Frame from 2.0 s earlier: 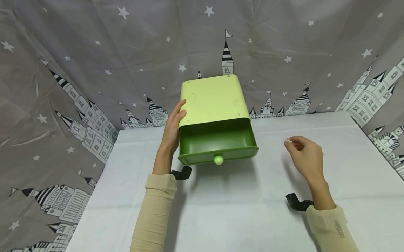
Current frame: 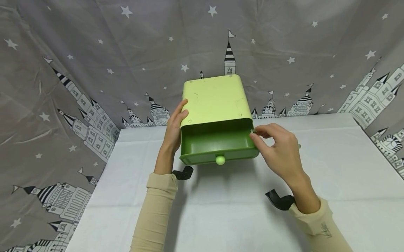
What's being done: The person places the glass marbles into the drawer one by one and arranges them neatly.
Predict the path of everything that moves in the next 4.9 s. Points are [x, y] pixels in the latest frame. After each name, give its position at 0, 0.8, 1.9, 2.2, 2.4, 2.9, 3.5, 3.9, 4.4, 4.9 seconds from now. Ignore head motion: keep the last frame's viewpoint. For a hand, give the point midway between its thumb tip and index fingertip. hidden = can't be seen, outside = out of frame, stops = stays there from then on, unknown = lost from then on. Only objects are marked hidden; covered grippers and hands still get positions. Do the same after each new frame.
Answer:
right hand: [246, 134] [240, 135] [250, 136] [255, 138] [258, 139] [266, 140] [274, 142] [280, 142] [286, 144] [291, 144]

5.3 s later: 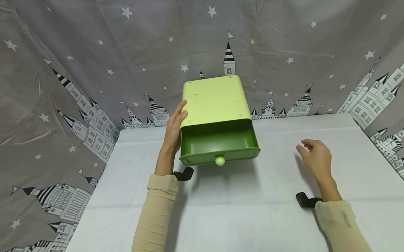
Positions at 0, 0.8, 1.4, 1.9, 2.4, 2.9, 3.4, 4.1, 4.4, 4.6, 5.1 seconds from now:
small glass marble: hidden [299, 146] [298, 147] [298, 147] [295, 147] [292, 141] [284, 138] [272, 134] [263, 134] [257, 134] hidden
right hand: [292, 143] [291, 145] [291, 147] [291, 147] [288, 148] [284, 141] [275, 138] [263, 136] [255, 137] [250, 137] [242, 138]

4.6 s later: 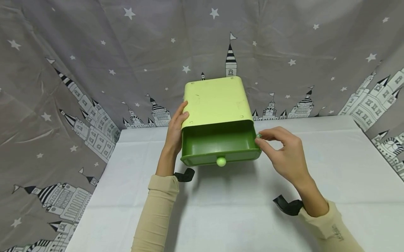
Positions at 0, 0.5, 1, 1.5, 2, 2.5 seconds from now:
green top drawer with round knob: [220, 147] [220, 147] [220, 147] [221, 147] [220, 141] [219, 133]
right hand: [251, 138] [243, 139] [242, 142] [240, 141] [240, 129] [236, 122]

